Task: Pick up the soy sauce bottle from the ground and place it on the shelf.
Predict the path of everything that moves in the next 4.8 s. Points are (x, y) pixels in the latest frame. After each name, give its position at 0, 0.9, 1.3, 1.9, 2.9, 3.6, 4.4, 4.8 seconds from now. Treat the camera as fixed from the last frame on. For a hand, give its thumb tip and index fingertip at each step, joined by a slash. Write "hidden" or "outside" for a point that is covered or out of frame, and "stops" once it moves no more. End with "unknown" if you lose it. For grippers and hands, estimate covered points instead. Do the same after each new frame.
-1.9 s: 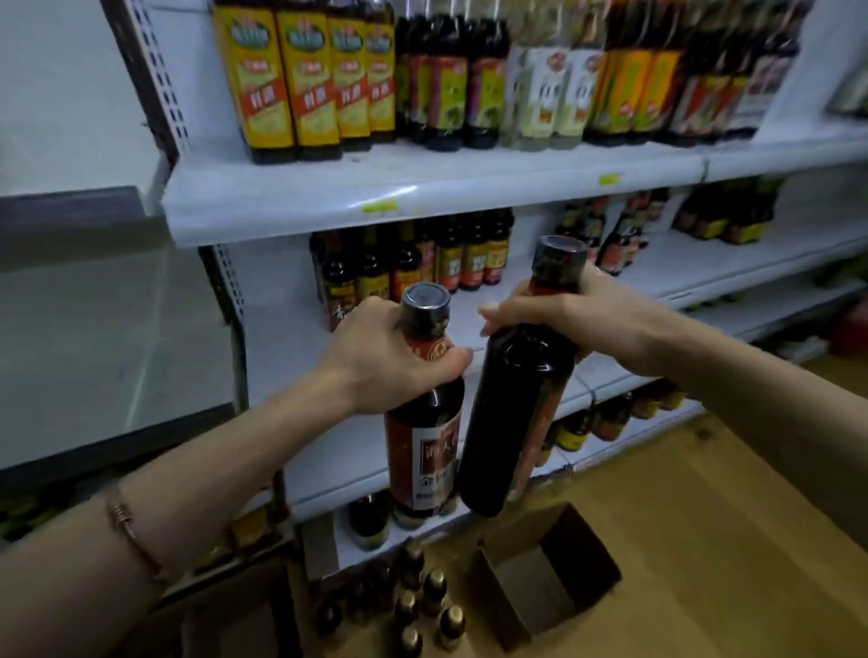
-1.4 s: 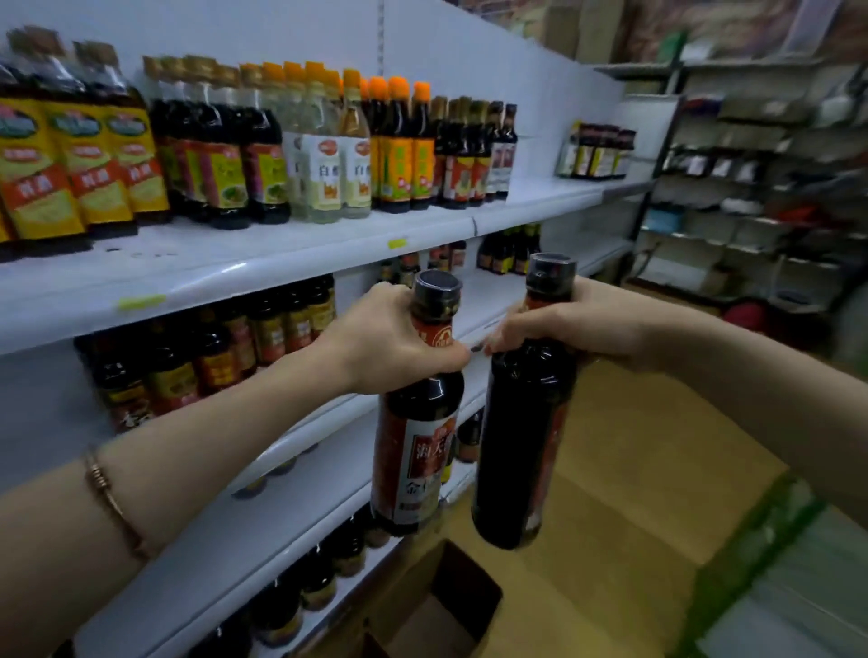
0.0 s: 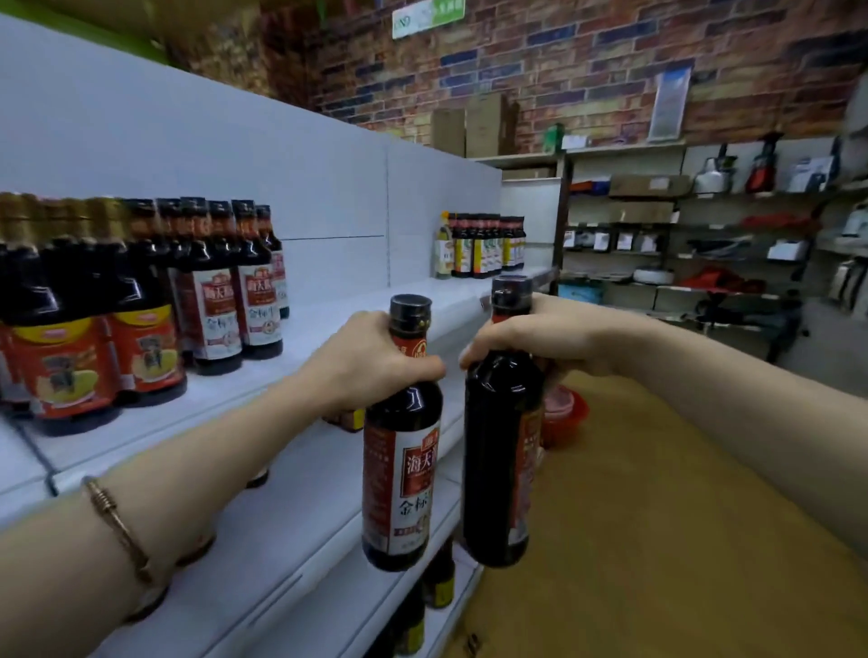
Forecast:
black-capped soy sauce bottle with red and white label: (401, 441) (388, 263) (330, 264) (311, 272) (305, 271) (290, 275) (268, 274) (265, 273)
black-capped soy sauce bottle with red and white label: (503, 430) (424, 263) (368, 261) (343, 263) (332, 267) (324, 269) (300, 270) (293, 270)
left hand: (448, 366)/(408, 364) (398, 212)/(387, 216) (340, 215)/(326, 224) (307, 222)/(302, 247) (313, 253)/(276, 235) (299, 270)/(261, 243) (281, 280)/(240, 252) (279, 280)/(237, 252)
right hand: (455, 355)/(467, 363) (403, 217)/(402, 229) (346, 222)/(346, 235) (315, 236)/(322, 241) (307, 221)/(302, 236) (304, 241)/(304, 234) (290, 296)/(293, 279) (285, 295)/(287, 278)

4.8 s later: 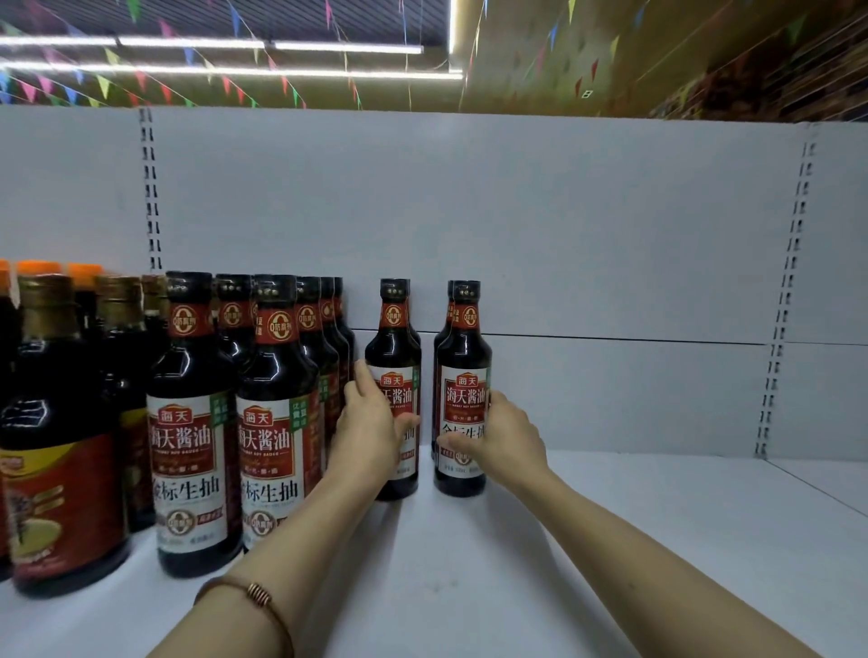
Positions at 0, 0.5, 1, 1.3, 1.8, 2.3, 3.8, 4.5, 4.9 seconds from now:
black-capped soy sauce bottle with red and white label: (462, 393) (462, 390) (462, 389) (463, 388) (528, 422) (528, 422) hidden hidden hidden
left hand: (416, 410)/(365, 353) (423, 406)/(368, 353) (424, 406)/(367, 352) (431, 428)/(385, 386) (335, 587)/(336, 558) unknown
right hand: (433, 435)/(467, 402) (433, 434)/(473, 400) (427, 437)/(467, 406) (450, 453)/(482, 425) (386, 592)/(390, 523) unknown

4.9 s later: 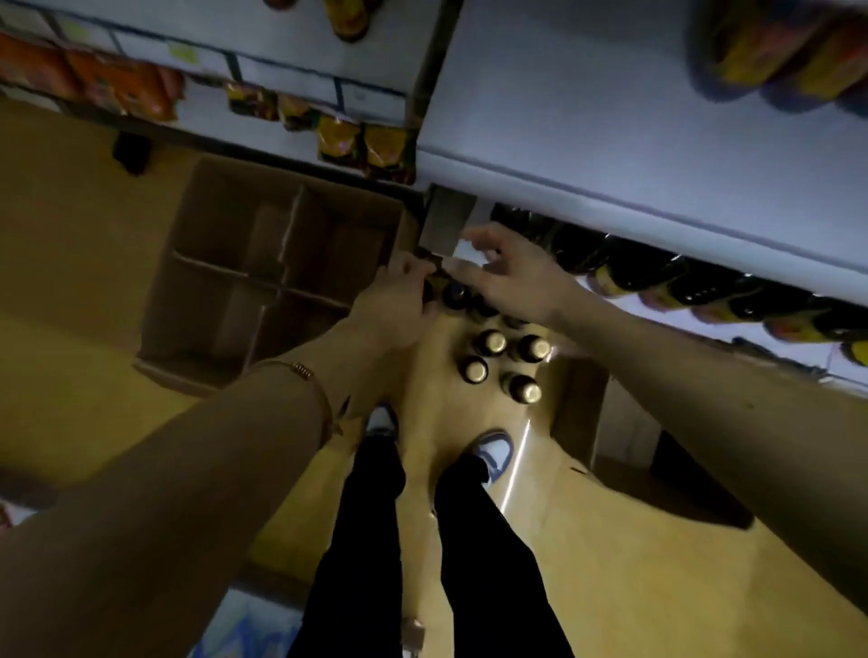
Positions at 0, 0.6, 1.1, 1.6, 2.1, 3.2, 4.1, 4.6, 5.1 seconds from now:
black-capped soy sauce bottle with red and white label: (421, 296) (421, 296) (420, 288) (421, 297) (411, 319) hidden hidden hidden hidden
left hand: (436, 298)/(434, 265) (422, 302)/(432, 273) (430, 298)/(430, 285) (431, 311)/(432, 298) (435, 326)/(431, 317) unknown
right hand: (445, 257)/(458, 230) (424, 296)/(445, 272) (428, 291)/(439, 281) (439, 290)/(451, 284) (448, 290)/(458, 286) unknown

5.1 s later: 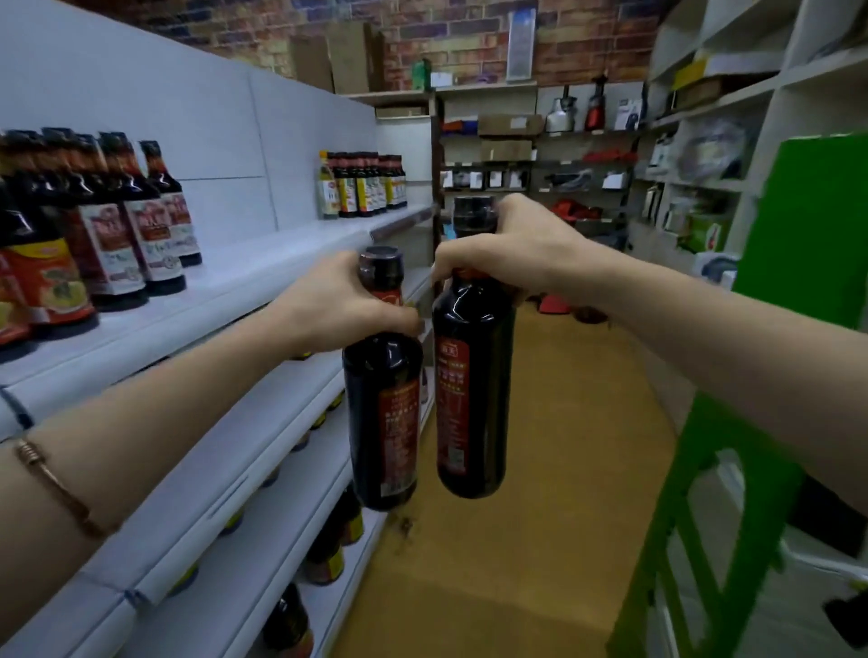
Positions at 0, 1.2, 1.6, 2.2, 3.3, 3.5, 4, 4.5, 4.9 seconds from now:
black-capped soy sauce bottle with red and white label: (384, 387) (300, 216) (242, 204) (217, 197) (202, 209) stops
black-capped soy sauce bottle with red and white label: (473, 355) (336, 200) (276, 193) (230, 202) (226, 204) (220, 206) (219, 207) (225, 205) (217, 206)
left hand: (426, 324)/(400, 309) (314, 172)/(285, 174) (250, 158)/(226, 159) (194, 166)/(191, 169) (205, 181)/(156, 169) (198, 182)/(165, 174) (193, 180)/(154, 171) (200, 203)/(157, 178) (209, 211)/(144, 174)
right hand: (424, 263)/(453, 263) (308, 151)/(321, 151) (245, 146)/(255, 148) (193, 168)/(189, 169) (197, 166)/(184, 178) (194, 166)/(187, 178) (188, 175)/(196, 177) (200, 178)/(197, 191) (200, 175)/(191, 193)

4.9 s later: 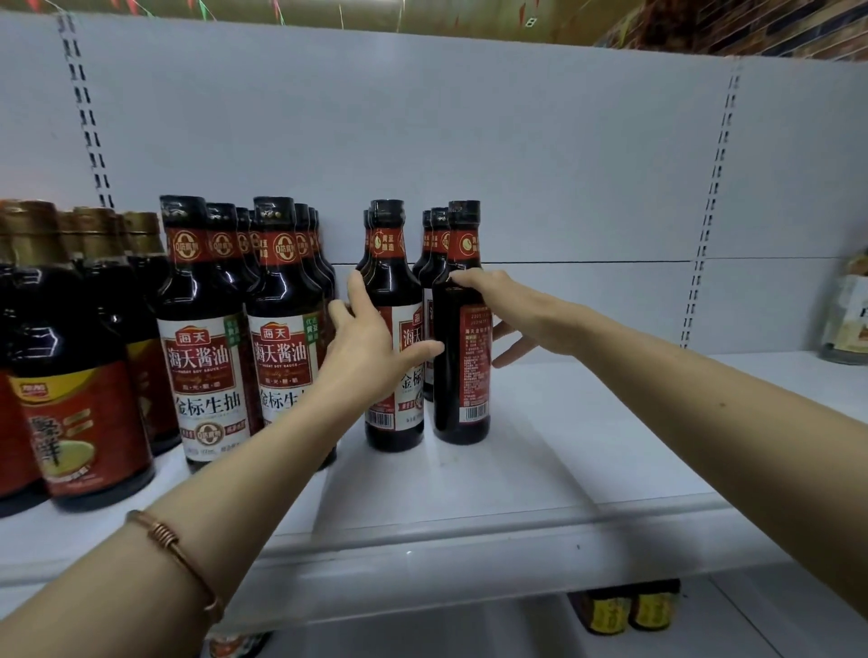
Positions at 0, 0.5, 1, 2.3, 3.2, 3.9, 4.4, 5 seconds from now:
black-capped soy sauce bottle with red and white label: (392, 334) (387, 330) (386, 327) (387, 321) (515, 348) hidden hidden hidden
black-capped soy sauce bottle with red and white label: (462, 330) (457, 326) (462, 326) (453, 319) (579, 345) hidden hidden hidden
left hand: (434, 338)/(356, 263) (408, 337)/(356, 275) (403, 334)/(347, 264) (406, 351)/(345, 289) (334, 594)/(310, 559) unknown
right hand: (450, 269)/(457, 294) (424, 275)/(466, 279) (440, 281)/(461, 301) (425, 348)/(474, 315) (414, 562)/(377, 469) unknown

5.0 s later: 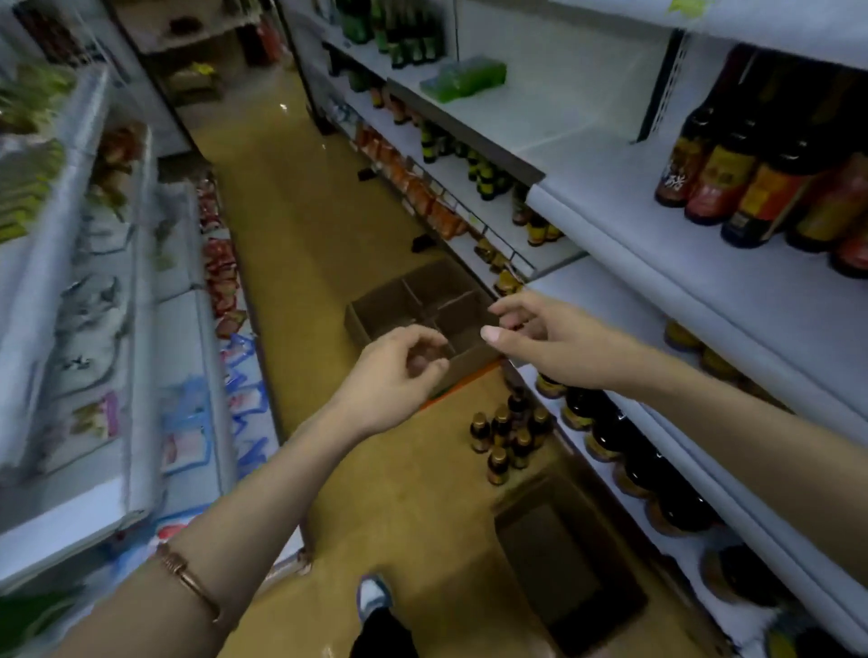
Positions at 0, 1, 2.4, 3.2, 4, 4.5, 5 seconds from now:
black-capped soy sauce bottle with red and white label: (518, 406) (518, 406) (524, 402) (519, 367) (534, 218) (571, 52) hidden
gold-capped soy sauce bottle with yellow and pink label: (540, 425) (540, 425) (544, 423) (550, 389) (566, 261) (624, 125) hidden
left hand: (445, 357)/(447, 340) (504, 318)/(517, 317) (527, 411)/(528, 398) (529, 369)/(529, 369) (549, 207)/(558, 208) outside unknown
right hand: (482, 322)/(484, 304) (538, 317)/(550, 322) (523, 410)/(541, 413) (541, 371)/(556, 377) (569, 184)/(586, 222) outside unknown

